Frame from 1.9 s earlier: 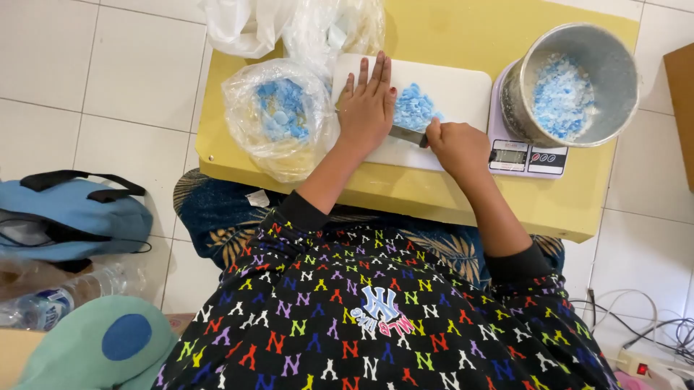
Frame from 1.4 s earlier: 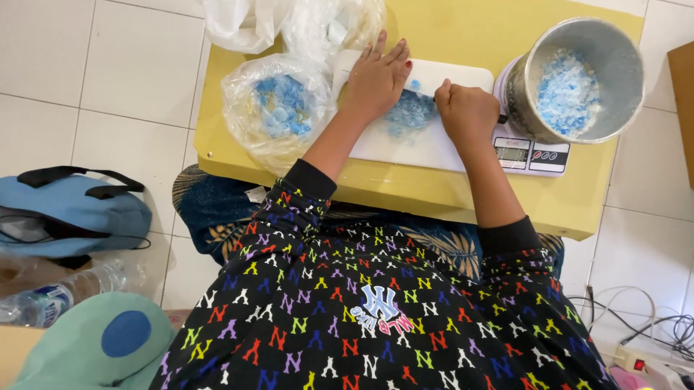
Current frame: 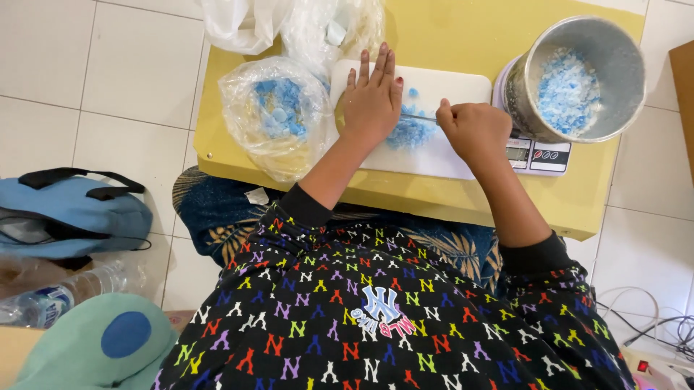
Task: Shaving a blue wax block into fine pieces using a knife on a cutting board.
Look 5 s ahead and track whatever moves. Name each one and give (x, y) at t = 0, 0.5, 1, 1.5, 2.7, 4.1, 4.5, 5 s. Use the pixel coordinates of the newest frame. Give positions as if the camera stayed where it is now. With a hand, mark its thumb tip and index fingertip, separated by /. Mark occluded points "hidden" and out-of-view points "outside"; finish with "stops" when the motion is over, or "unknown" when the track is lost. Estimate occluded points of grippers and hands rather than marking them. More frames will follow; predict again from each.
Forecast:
kitchen knife with black handle: (424, 118) (421, 124) (423, 123) (420, 127) (418, 125) (423, 106) (419, 109) (421, 104)
left hand: (399, 80)/(390, 51) (396, 85)/(391, 59) (406, 85)/(390, 56) (395, 90)/(389, 64) (395, 86)/(384, 60) (399, 69)/(384, 40) (392, 76)/(382, 50) (397, 67)/(383, 39)
right hand: (447, 102)/(461, 138) (446, 110)/(456, 143) (448, 106)/(460, 141) (444, 112)/(456, 144) (441, 107)/(455, 139) (446, 88)/(462, 113) (442, 93)/(456, 121) (445, 87)/(462, 110)

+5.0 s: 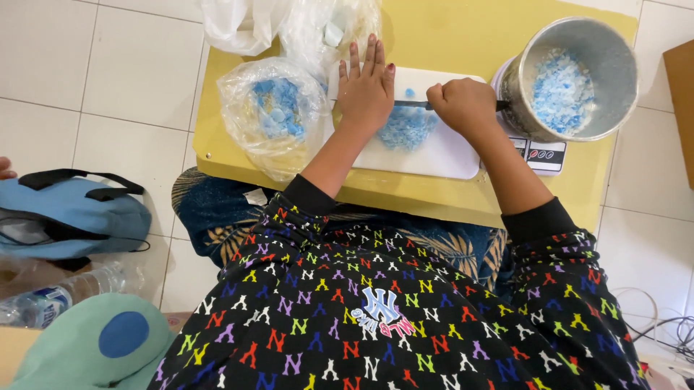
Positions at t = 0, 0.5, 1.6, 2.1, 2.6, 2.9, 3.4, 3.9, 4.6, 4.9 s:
kitchen knife with black handle: (416, 104) (415, 106) (418, 110) (420, 114) (417, 119) (419, 110) (415, 106) (416, 100) (415, 103) (416, 107)
left hand: (392, 68)/(378, 41) (389, 73)/(379, 48) (393, 72)/(380, 48) (393, 75)/(385, 51) (394, 81)/(387, 54) (393, 70)/(382, 46) (390, 67)/(383, 43) (398, 64)/(387, 37) (402, 69)/(395, 39) (404, 70)/(396, 44)
right hand: (440, 87)/(457, 110) (437, 89)/(452, 116) (439, 96)/(455, 118) (444, 99)/(457, 127) (443, 104)/(450, 131) (444, 95)/(458, 123) (439, 90)/(451, 120) (440, 85)/(453, 114) (424, 88)/(454, 118) (432, 93)/(447, 131)

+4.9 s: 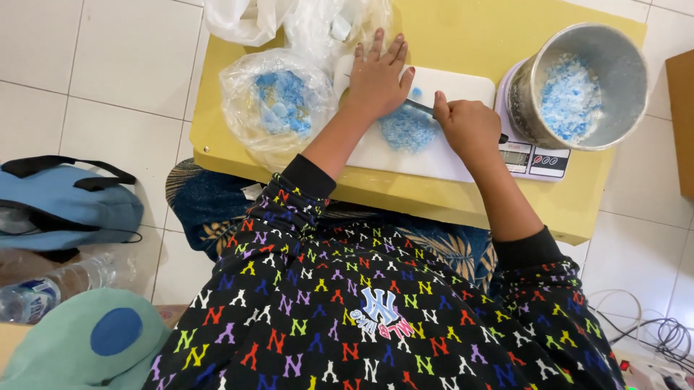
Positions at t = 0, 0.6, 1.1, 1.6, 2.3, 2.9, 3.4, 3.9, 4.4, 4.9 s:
kitchen knife with black handle: (423, 108) (421, 111) (422, 111) (430, 97) (421, 122) (417, 123) (424, 114) (416, 119) (423, 112) (420, 114)
left hand: (413, 69)/(405, 41) (412, 69)/(407, 40) (412, 66)/(409, 37) (425, 54)/(419, 24) (409, 82)/(397, 52) (405, 84)/(398, 56) (407, 75)/(398, 51) (401, 81)/(399, 52) (407, 73)/(398, 49) (404, 75)/(398, 49)
right hand: (440, 95)/(452, 134) (443, 102)/(449, 138) (444, 102)/(450, 137) (455, 87)/(458, 120) (445, 111)/(453, 145) (441, 112)/(449, 144) (445, 103)/(459, 131) (441, 107)/(448, 137) (446, 102)/(457, 132) (443, 102)/(457, 132)

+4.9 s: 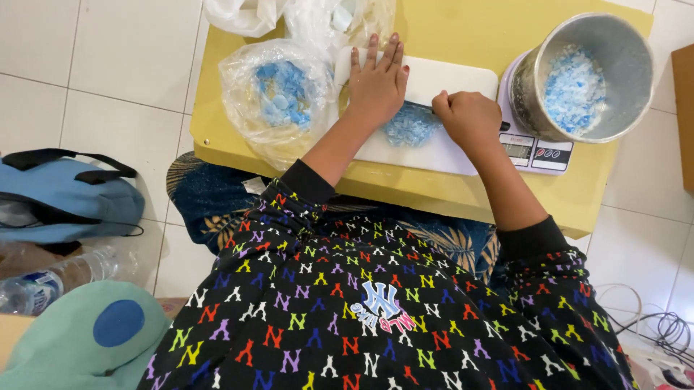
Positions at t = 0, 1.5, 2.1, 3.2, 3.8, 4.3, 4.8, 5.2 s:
kitchen knife with black handle: (422, 107) (423, 118) (423, 126) (422, 131) (425, 121) (425, 119) (421, 126) (420, 126)
left hand: (406, 68)/(399, 41) (404, 77)/(399, 48) (399, 87)/(394, 56) (397, 93)/(392, 60) (398, 83)/(389, 48) (397, 78)/(389, 46) (395, 85)/(389, 52) (393, 87)/(388, 55)
right hand: (445, 95)/(459, 125) (445, 102)/(453, 135) (448, 110)/(459, 145) (447, 117)/(457, 154) (450, 106)/(465, 140) (450, 103)/(465, 136) (448, 110)/(458, 147) (446, 111)/(454, 146)

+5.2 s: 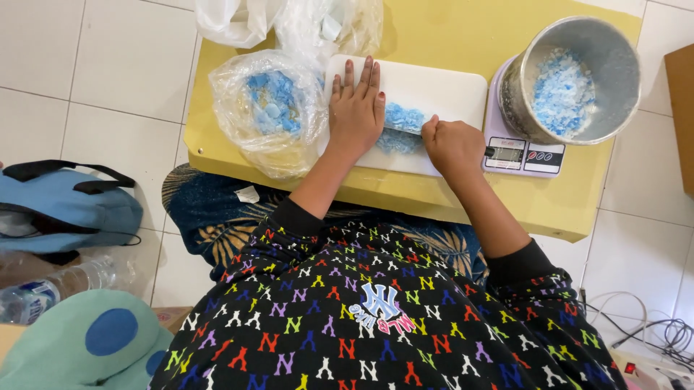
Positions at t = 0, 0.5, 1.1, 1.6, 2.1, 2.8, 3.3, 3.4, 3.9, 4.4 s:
kitchen knife with black handle: (410, 132) (412, 121) (407, 126) (412, 119) (413, 118) (413, 116) (414, 104) (413, 106) (411, 109) (417, 106)
left hand: (381, 95)/(376, 64) (384, 78)/(373, 48) (379, 88)/(374, 57) (386, 75)/(378, 44) (387, 75)/(379, 43) (385, 76)/(380, 43) (387, 61)/(377, 28) (386, 64)/(376, 32) (386, 67)/(377, 36) (390, 64)/(382, 32)
right hand: (435, 118)/(444, 152) (437, 104)/(452, 135) (431, 112)/(440, 145) (438, 103)/(450, 138) (437, 102)/(450, 135) (438, 100)/(447, 135) (440, 88)/(454, 118) (438, 89)/(451, 120) (436, 92)/(448, 124) (442, 92)/(455, 121)

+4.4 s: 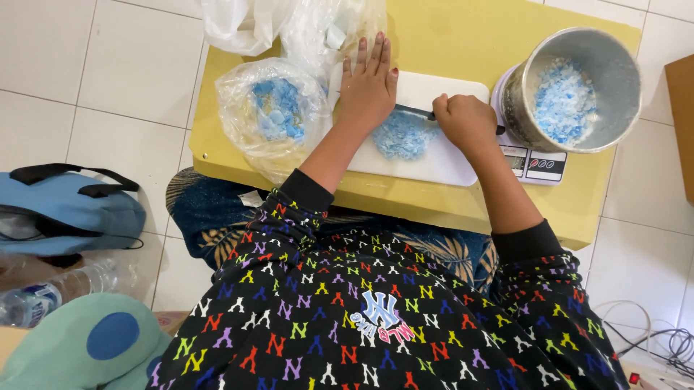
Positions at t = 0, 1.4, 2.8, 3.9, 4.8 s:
kitchen knife with black handle: (420, 112) (413, 117) (415, 129) (409, 148) (411, 133)
left hand: (394, 70)/(385, 39) (388, 79)/(382, 49) (392, 90)/(384, 60) (385, 107)/(379, 70) (387, 92)/(380, 57)
right hand: (445, 98)/(458, 127) (423, 108)/(443, 134) (437, 116)/(450, 147) (430, 136)/(437, 162) (431, 120)/(445, 153)

